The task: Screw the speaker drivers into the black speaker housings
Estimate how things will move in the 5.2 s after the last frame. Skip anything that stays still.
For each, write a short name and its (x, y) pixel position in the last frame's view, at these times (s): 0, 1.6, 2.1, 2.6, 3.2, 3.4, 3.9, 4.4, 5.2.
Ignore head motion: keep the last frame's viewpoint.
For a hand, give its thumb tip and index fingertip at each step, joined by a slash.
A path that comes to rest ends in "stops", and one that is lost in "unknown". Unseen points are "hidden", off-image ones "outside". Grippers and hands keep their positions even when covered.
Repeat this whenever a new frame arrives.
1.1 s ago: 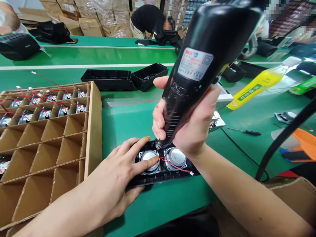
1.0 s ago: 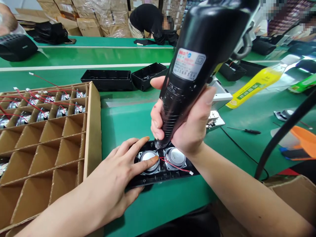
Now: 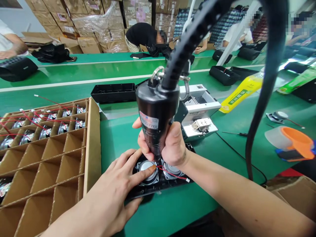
black electric screwdriver: (156, 118) (187, 101) (116, 111) (119, 115) (111, 134) (114, 133) hidden outside outside
black speaker housing with two drivers: (160, 173) (163, 175) (152, 178) (152, 177) (156, 178) (156, 177) (158, 175) (161, 169) (152, 167)
left hand: (133, 192)/(157, 169) (122, 209)/(148, 176) (126, 209)/(145, 174) (129, 209)/(146, 175) (128, 209)/(146, 176) (129, 211)/(145, 176) (121, 216)/(141, 172) (167, 193)/(176, 165) (176, 189)/(176, 183)

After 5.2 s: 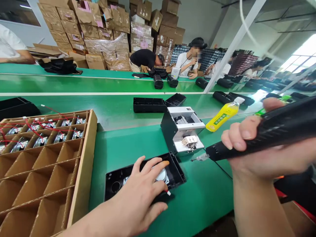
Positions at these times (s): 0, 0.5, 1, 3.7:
black electric screwdriver: (269, 132) (223, 146) (209, 146) hidden
black speaker housing with two drivers: (144, 181) (147, 182) (145, 181) (136, 188)
left hand: (165, 205)/(165, 198) (153, 185)/(163, 182) (154, 189)/(163, 184) (147, 215)/(157, 180)
right hand: outside/(266, 102) (267, 154)/(200, 133) (241, 151)/(191, 135) unknown

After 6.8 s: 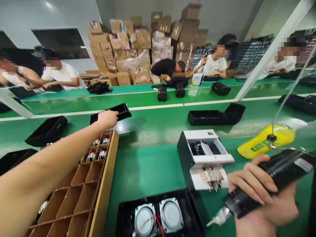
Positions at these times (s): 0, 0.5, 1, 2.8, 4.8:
black electric screwdriver: (267, 182) (288, 192) outside hidden (298, 195)
black speaker housing with two drivers: (158, 216) (158, 216) (158, 216) (163, 226) (162, 224)
black speaker housing: (112, 115) (145, 150) (146, 165) (144, 167) (144, 167)
left hand: (137, 125)/(137, 120) (156, 162)/(154, 160) (154, 177)/(158, 167) outside outside/(152, 222)
right hand: (301, 179)/(268, 163) outside/(289, 169) unknown

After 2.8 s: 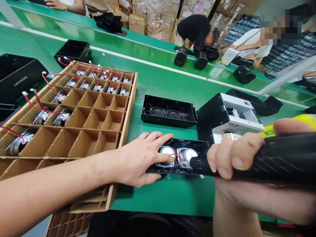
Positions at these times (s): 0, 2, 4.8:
black electric screwdriver: hidden outside (200, 155)
left hand: (157, 176)/(174, 161) (163, 178)/(172, 151) (157, 180)/(173, 153)

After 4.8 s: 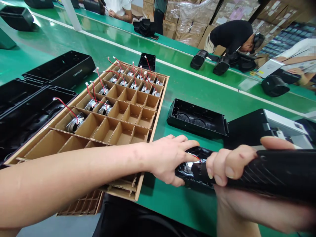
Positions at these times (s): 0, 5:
black electric screwdriver: (264, 172) (314, 184)
black speaker housing with two drivers: (195, 168) (245, 98)

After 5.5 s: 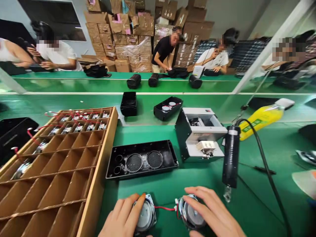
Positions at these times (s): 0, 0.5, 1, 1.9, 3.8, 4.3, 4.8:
black electric screwdriver: (231, 158) (231, 158) (231, 158) hidden hidden hidden outside
silver speaker driver: hidden (121, 184) (136, 162) (136, 162) hidden hidden (140, 159)
silver speaker driver: (192, 211) (195, 179) (158, 155) (154, 157) (155, 157) stops
right hand: (191, 227)/(186, 200) (200, 170)/(189, 156) (162, 159)/(154, 152) (158, 160)/(152, 154) unknown

